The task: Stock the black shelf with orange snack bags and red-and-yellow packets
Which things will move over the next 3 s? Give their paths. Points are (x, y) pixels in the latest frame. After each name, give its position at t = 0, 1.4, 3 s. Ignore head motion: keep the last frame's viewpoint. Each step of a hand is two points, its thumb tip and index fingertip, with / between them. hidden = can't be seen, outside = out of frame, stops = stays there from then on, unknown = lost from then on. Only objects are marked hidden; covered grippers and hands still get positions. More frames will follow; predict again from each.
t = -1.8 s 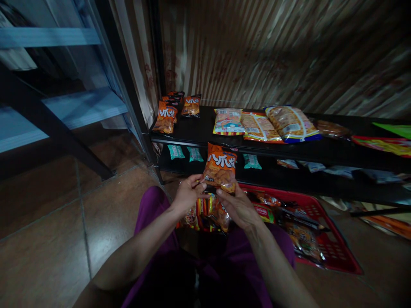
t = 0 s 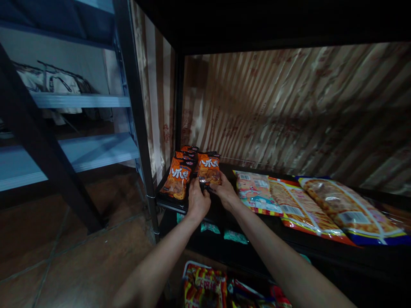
left hand: (204, 191)/(199, 178) (210, 166)/(199, 163) (211, 169)/(200, 160)

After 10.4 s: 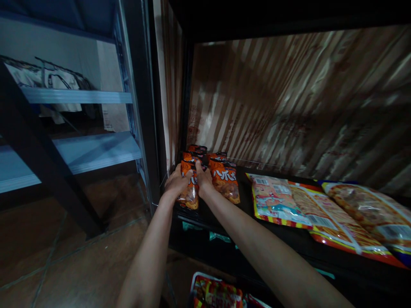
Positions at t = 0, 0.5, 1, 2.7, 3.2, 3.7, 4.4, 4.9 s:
orange snack bag: (225, 182) (218, 179) (225, 181) (223, 179) (223, 180) (225, 179) (215, 174) (219, 178)
left hand: (191, 170)/(182, 164) (205, 177)/(198, 164) (226, 181)/(211, 171) (223, 177)/(210, 168) (223, 178)/(215, 168) (224, 179)/(213, 167) (231, 188)/(220, 174) (227, 208)/(225, 190)
right hand: (198, 162)/(198, 165) (222, 167)/(232, 157) (229, 172)/(239, 165) unknown

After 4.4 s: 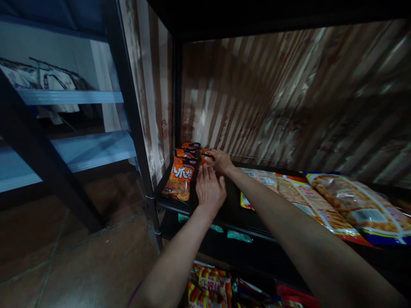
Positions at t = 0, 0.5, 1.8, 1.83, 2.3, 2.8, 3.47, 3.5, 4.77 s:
orange snack bag: (207, 168) (209, 171) (211, 177) stops
left hand: (219, 180)/(210, 168) (216, 198)/(215, 182) (218, 236)/(227, 228) (220, 246)/(230, 240) outside outside (264, 283)/(245, 275) (268, 289)/(248, 278) outside
right hand: (206, 158)/(206, 153) (215, 165)/(215, 160) (263, 247)/(255, 226) (272, 260)/(263, 238) outside outside (281, 286)/(280, 289) (281, 286)/(282, 290) (299, 260)/(295, 264)

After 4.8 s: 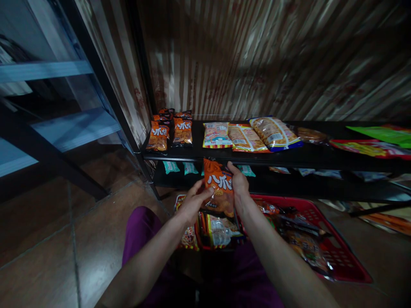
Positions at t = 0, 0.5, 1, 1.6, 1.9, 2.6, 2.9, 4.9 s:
orange snack bag: (219, 189) (220, 186) (212, 181) (211, 168) (211, 167) (207, 168) (206, 169) (206, 177)
left hand: (218, 189)/(213, 179) (223, 197)/(218, 184) (215, 195)/(210, 176) (205, 176)/(202, 171) (210, 183)/(201, 169) (211, 190)/(207, 176) (212, 191)/(211, 177) (199, 174)/(201, 174)

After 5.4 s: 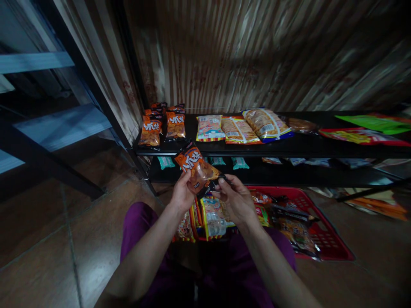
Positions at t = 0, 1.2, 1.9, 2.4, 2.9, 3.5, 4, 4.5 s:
orange snack bag: (198, 169) (205, 178) (211, 181) (215, 186) (204, 177) stops
left hand: (193, 169)/(194, 170) (190, 150)/(188, 157) (194, 151)/(191, 158) (198, 151)/(195, 157) unknown
right hand: (220, 179)/(223, 178) (230, 190)/(232, 190) (238, 188)/(240, 189) (240, 188)/(234, 188) (209, 202)/(203, 202) (197, 209)/(191, 205) (211, 192)/(216, 192) (208, 195)/(213, 193)

